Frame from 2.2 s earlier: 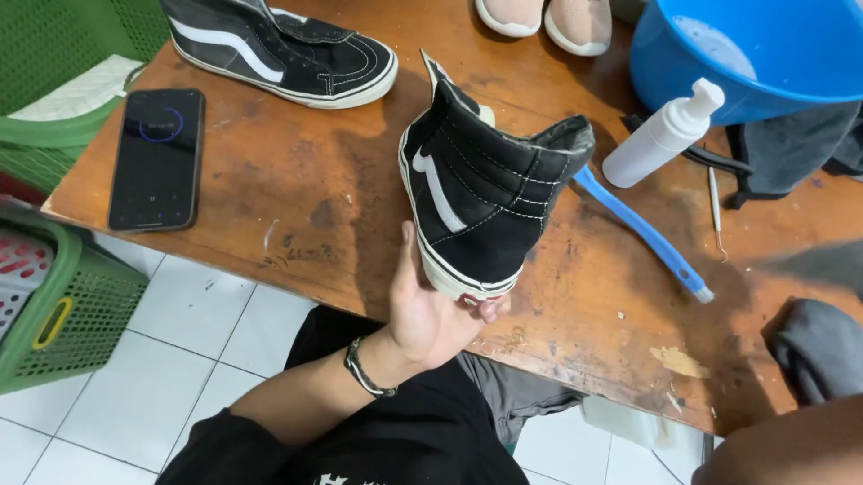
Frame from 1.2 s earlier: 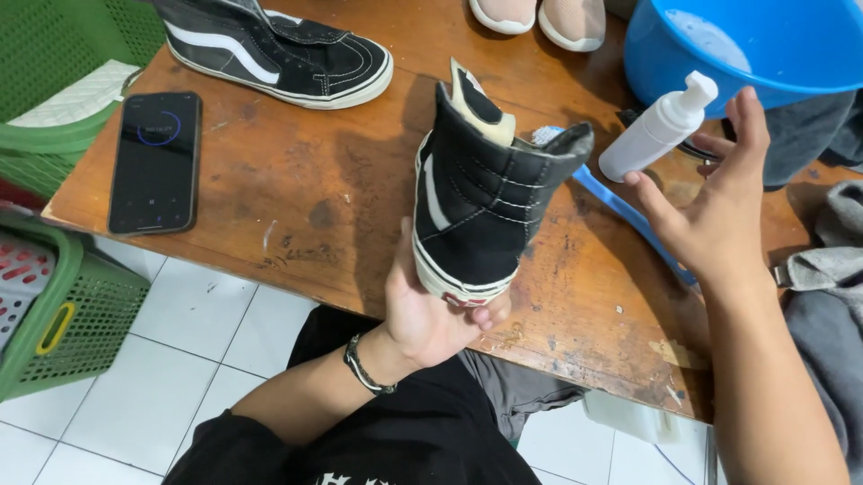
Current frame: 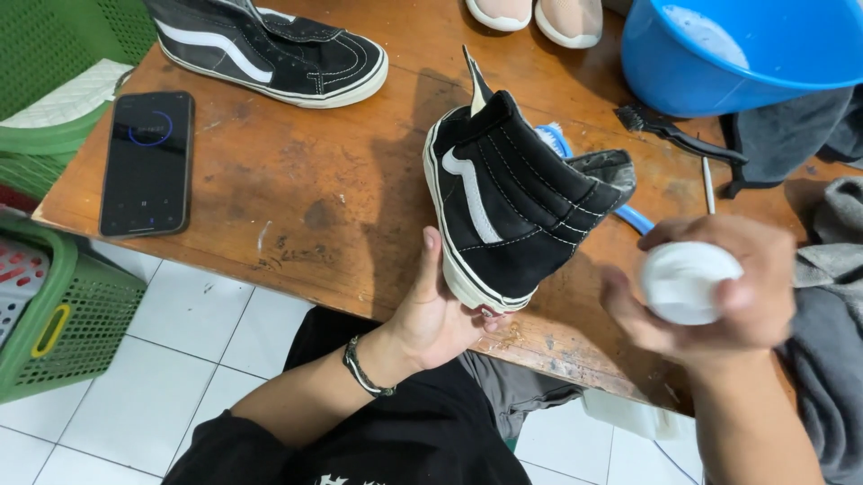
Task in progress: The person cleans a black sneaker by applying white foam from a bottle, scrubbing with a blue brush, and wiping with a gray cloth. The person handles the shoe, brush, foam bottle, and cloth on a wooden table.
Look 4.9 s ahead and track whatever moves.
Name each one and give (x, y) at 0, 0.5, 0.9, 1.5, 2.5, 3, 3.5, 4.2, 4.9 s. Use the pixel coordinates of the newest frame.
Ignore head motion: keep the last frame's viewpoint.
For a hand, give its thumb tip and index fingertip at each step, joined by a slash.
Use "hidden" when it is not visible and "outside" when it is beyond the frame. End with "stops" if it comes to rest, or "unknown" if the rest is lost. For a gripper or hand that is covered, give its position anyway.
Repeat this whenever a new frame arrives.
black high-top sneaker: (510, 202) (520, 206) (520, 207) (518, 207) (462, 201) (468, 169) (442, 179) (450, 179) (461, 180)
white foam pump bottle: (688, 283) (655, 262) (656, 258) (707, 261) (784, 224) (796, 218) (819, 217) stops
blue scrub brush: (630, 217) (630, 217) (630, 217) (630, 217) (630, 217) (630, 217) (630, 217) (757, 100) (855, 9)
left hand: (427, 228)/(522, 245) (444, 233)/(524, 241) (446, 234)/(527, 246) (441, 232)/(519, 230) (373, 232)/(486, 276) (376, 189)/(478, 221) (360, 203)/(454, 216) (378, 207)/(468, 212) (389, 207)/(478, 218)
right hand: (602, 271)/(707, 288) (610, 249)/(638, 257) (617, 236)/(659, 246) (640, 223)/(730, 255) unknown

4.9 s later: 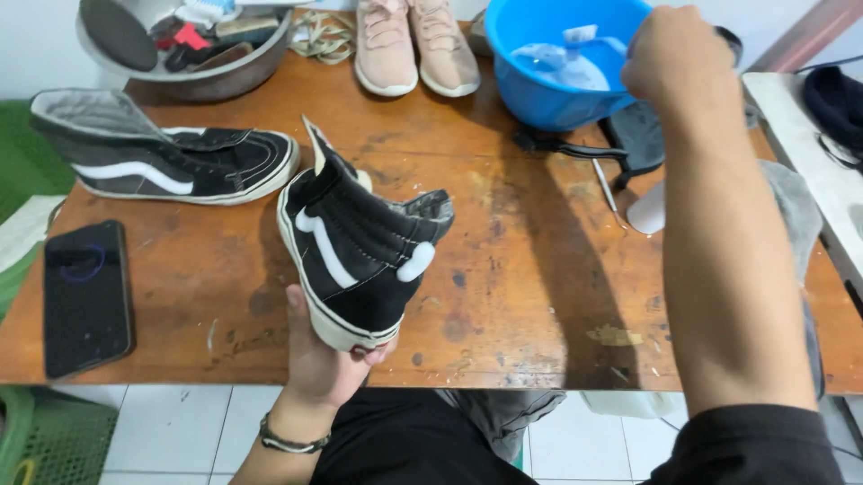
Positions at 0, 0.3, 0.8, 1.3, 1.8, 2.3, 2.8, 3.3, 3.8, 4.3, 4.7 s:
black high-top sneaker: (357, 245) (363, 250) (360, 249) (358, 247) (376, 249) (369, 251) (368, 252) (369, 253) (363, 251) (369, 254) (371, 252)
blue scrub brush: (607, 46) (593, 66) outside (654, 66) (610, 156) (560, 256) (468, 283) (467, 260) (438, 294) (468, 282) (449, 285)
right hand: (653, 69)/(640, 69) (640, 77)/(635, 68) (683, 28)/(671, 31) (678, 29)/(686, 36) (714, 0)/(703, 28) (584, 226)/(592, 212) (562, 275)/(553, 245) (557, 262)/(549, 242) (518, 301)/(523, 280) (535, 299)/(553, 298) (527, 299)/(557, 310)

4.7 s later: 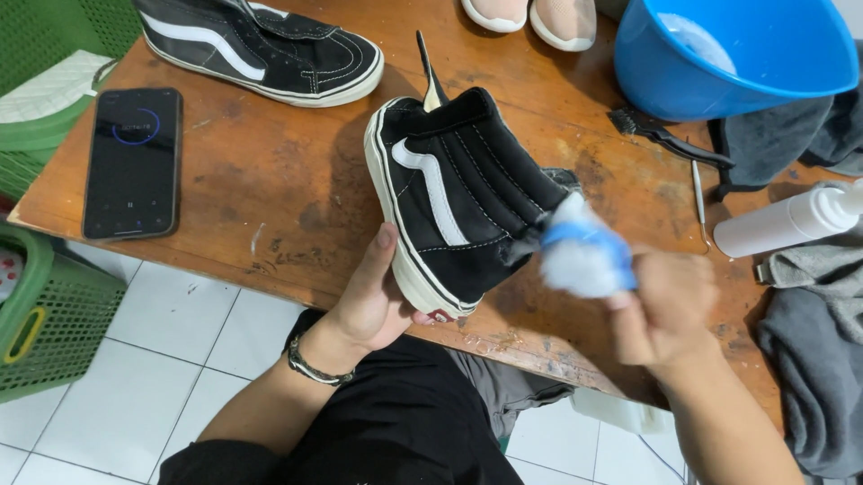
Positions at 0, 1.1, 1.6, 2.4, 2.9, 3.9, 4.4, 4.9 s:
blue scrub brush: (596, 257) (552, 293) (547, 319) (552, 315) (579, 280) (635, 230) (664, 225) (577, 276)
left hand: (388, 226)/(460, 211) (392, 223)/(473, 215) (393, 210)/(456, 231) (398, 214)/(457, 228) (402, 214)/(461, 221) (403, 223)/(464, 215) (400, 221)/(466, 215) (395, 220)/(461, 215)
right hand: (621, 292)/(644, 313) (591, 320)/(603, 328) (562, 335)/(564, 322) (578, 327)/(579, 299) (592, 316)/(592, 291) (646, 269)/(653, 266) (665, 270)/(686, 264) (597, 306)/(630, 308)

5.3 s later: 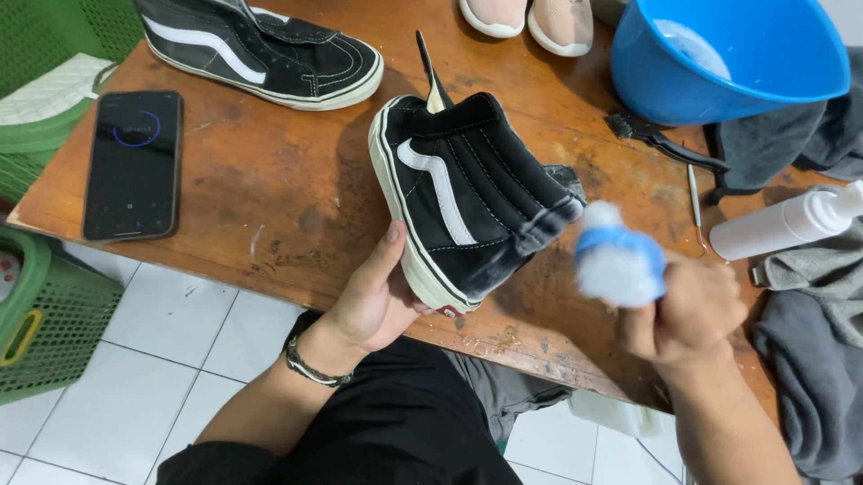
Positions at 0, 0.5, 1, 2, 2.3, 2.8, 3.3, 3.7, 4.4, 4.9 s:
blue scrub brush: (624, 264) (641, 260) (600, 277) (577, 257) (598, 263) (609, 253) (616, 266) (589, 263) (601, 257) (560, 298)
left hand: (398, 224)/(460, 213) (399, 222)/(457, 207) (398, 222)/(452, 193) (400, 212)/(451, 243) (402, 222)/(464, 213) (401, 222)/(464, 224) (399, 222)/(462, 212) (403, 223)/(466, 220) (399, 213)/(455, 236) (395, 212)/(450, 239)
right hand: (628, 294)/(653, 308) (640, 289)/(648, 292) (629, 295)/(652, 309) (591, 294)/(603, 297) (615, 292)/(635, 292) (626, 291)/(652, 300) (616, 290)/(639, 316) (608, 288)/(630, 306) (608, 289)/(618, 305) (579, 318)/(593, 323)

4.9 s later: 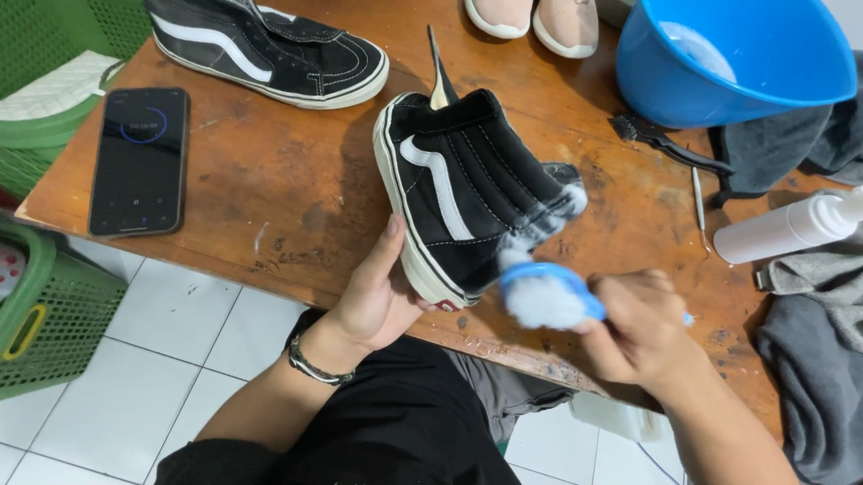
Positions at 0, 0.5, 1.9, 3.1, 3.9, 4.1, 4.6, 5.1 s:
blue scrub brush: (564, 298) (538, 329) (569, 276) (568, 278) (544, 298) (589, 264) (598, 242) (670, 230)
left hand: (400, 210)/(455, 238) (396, 214)/(456, 206) (403, 210)/(462, 223) (405, 209)/(464, 218) (402, 204)/(462, 217) (404, 213)/(463, 198) stops
right hand: (582, 318)/(596, 323) (556, 340)/(579, 341) (580, 314)/(590, 300) (578, 312)/(586, 291) (566, 313)/(586, 318) (603, 287)/(619, 302) (616, 269)/(622, 276) (694, 251)/(707, 229)

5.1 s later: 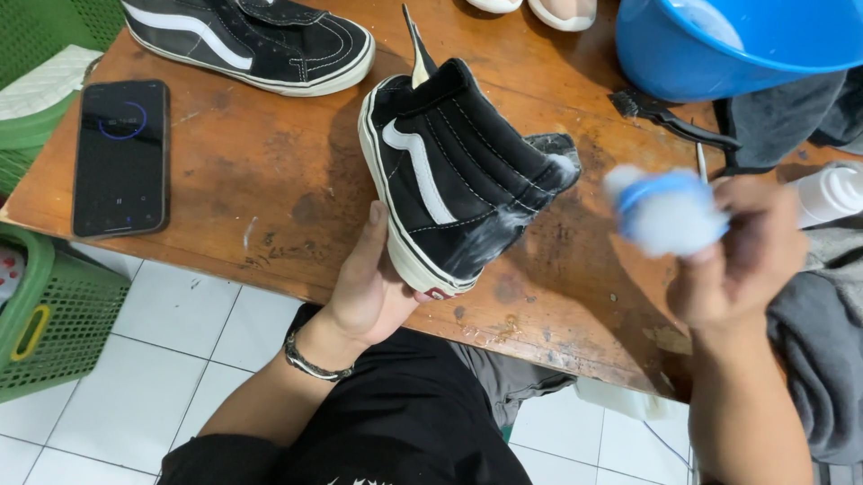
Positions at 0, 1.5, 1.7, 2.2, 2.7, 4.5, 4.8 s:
blue scrub brush: (672, 214) (636, 221) (636, 221) (636, 221) (636, 221) (636, 221) (601, 187)
dark gray cloth: (820, 357) (820, 357) (806, 338) (765, 337) (800, 335) (758, 364) (758, 364)
left hand: (381, 202)/(450, 185) (377, 206)/(445, 196) (376, 209)/(441, 208) (378, 209)/(440, 206) (379, 211)/(447, 205) (382, 212)/(442, 199) (381, 212)/(432, 188)

